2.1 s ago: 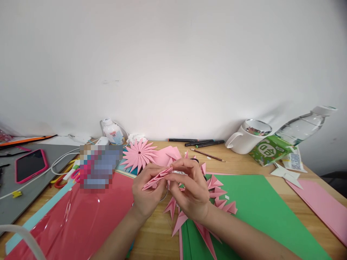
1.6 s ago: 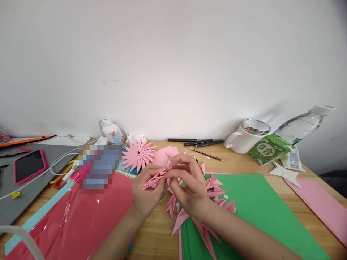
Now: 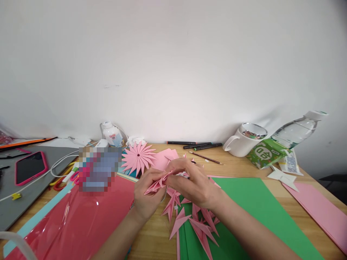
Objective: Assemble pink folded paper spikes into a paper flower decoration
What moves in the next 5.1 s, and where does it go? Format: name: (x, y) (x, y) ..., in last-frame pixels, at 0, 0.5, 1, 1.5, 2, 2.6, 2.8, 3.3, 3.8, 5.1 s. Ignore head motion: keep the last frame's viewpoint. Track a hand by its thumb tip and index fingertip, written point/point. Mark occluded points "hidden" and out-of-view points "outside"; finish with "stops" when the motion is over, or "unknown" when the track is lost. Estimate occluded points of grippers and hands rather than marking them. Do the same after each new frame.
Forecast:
fan-shaped cluster of pink folded paper spikes: (158, 183) (155, 181) (155, 181) (155, 183) (154, 178) (155, 173) (156, 173) (160, 171) (160, 171) (158, 168)
left hand: (164, 180)/(168, 176) (161, 179)/(165, 175) (161, 178)/(165, 175) (162, 180)/(165, 179) (163, 175)/(163, 174) (166, 174)/(164, 174) (165, 174)/(165, 175) (175, 177)/(171, 172) (175, 177)/(171, 173) (170, 173)/(168, 174)
right hand: (172, 179)/(166, 183) (173, 177)/(165, 180) (172, 175)/(166, 180) (175, 177)/(166, 182) (184, 168)/(183, 169) (166, 171)/(159, 169) (164, 174)/(160, 171) (165, 173)/(168, 174) (166, 174)/(168, 172) (168, 178)/(164, 169)

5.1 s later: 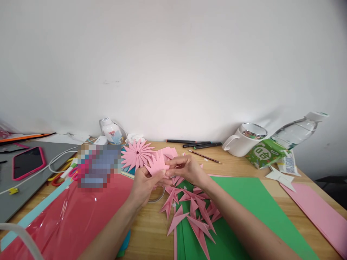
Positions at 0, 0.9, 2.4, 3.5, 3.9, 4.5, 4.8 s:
fan-shaped cluster of pink folded paper spikes: (157, 165) (159, 168) (159, 166) (158, 165) (161, 168) (164, 170) (161, 164)
left hand: (168, 170)/(167, 172) (173, 176)/(169, 176) (170, 171)/(167, 174) (169, 172)/(167, 172) (172, 179)/(170, 178) (174, 177)/(170, 179) (170, 172)/(169, 170)
right hand: (167, 175)/(163, 167) (164, 170)/(165, 172) (168, 179)/(165, 173) (169, 177)/(164, 172) (171, 180)/(171, 173) (165, 167)/(177, 174) (171, 177)/(170, 168)

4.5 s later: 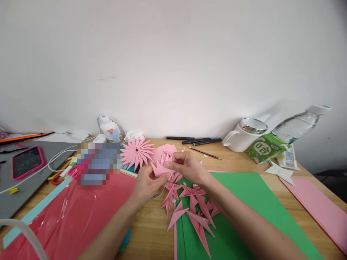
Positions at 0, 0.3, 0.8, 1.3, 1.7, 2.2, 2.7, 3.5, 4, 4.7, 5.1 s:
fan-shaped cluster of pink folded paper spikes: (162, 168) (159, 161) (165, 168) (169, 172) (173, 161) (171, 160) (160, 157) (162, 156) (165, 159) (163, 164) (163, 165)
left hand: (172, 174)/(169, 176) (168, 169)/(167, 167) (161, 183)/(169, 174) (166, 186)/(168, 186) (165, 167)/(169, 177) (168, 167)/(168, 173) (156, 160)/(155, 168) (158, 162)/(155, 172) (161, 165)/(158, 173) (161, 168)/(161, 180) (161, 169)/(166, 168)
right hand: (163, 164)/(176, 170) (169, 174)/(168, 165) (168, 184)/(162, 149) (167, 186)/(164, 167) (170, 170)/(169, 156) (166, 168)/(167, 157) (184, 161)/(183, 165) (172, 169)/(173, 172) (179, 155)/(178, 154) (171, 161)/(167, 161) (170, 166)/(169, 169)

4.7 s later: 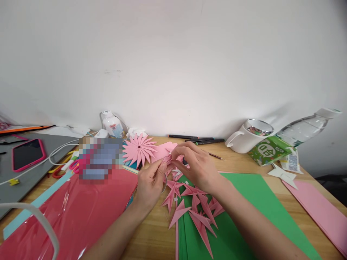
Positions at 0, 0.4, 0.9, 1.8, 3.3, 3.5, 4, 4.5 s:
fan-shaped cluster of pink folded paper spikes: (168, 162) (167, 162) (170, 165) (171, 169) stops
left hand: (165, 165)/(165, 177) (165, 166)/(170, 166) (168, 169)/(173, 171) (168, 169)/(169, 178) (168, 167)/(161, 180) (168, 166)/(161, 178) (168, 167)/(163, 179) (168, 168)/(164, 182)
right hand: (177, 159)/(172, 158) (175, 164)/(174, 166) (187, 163)/(180, 168) (187, 166)/(181, 171) (182, 160)/(178, 153) (182, 157)/(180, 161) (186, 157)/(179, 162) (186, 161)/(181, 166)

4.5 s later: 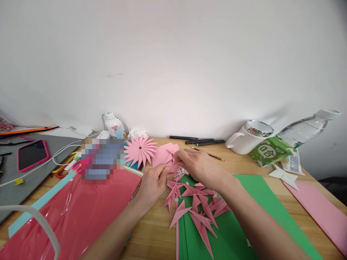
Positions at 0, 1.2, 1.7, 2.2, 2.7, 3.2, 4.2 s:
left hand: (169, 168)/(165, 182) (167, 170)/(170, 177) (167, 170)/(169, 178) (171, 174)/(174, 176) (170, 170)/(168, 183) (169, 168)/(172, 175) (172, 172)/(176, 173)
right hand: (186, 161)/(182, 166) (178, 167)/(177, 172) (185, 170)/(176, 168) (182, 166)/(180, 164) (181, 162)/(184, 156) (184, 162)/(183, 168) (185, 168)/(183, 171)

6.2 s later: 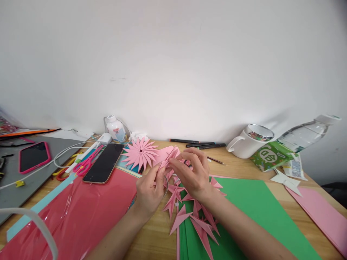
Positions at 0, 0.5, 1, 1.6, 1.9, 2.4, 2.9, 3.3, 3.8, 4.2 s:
fan-shaped cluster of pink folded paper spikes: (170, 159) (171, 159) (170, 159) (170, 159) (170, 159) (170, 159) (171, 161) (171, 162) (172, 166) (172, 166)
left hand: (162, 170)/(166, 167) (162, 170)/(165, 166) (162, 170)/(165, 166) (163, 171)/(167, 167) (162, 171)/(166, 167) (163, 171)/(167, 166) (164, 172)/(168, 166) (164, 172)/(168, 166) (168, 174)/(172, 166) (167, 174)/(172, 167)
right hand: (178, 163)/(171, 162) (178, 162)/(174, 164) (178, 164)/(172, 163) (181, 165)/(173, 165) (180, 166)/(171, 164) (176, 164)/(172, 164) (174, 163)/(173, 163) (177, 162)/(174, 165) (180, 163)/(179, 169) (180, 164)/(180, 171)

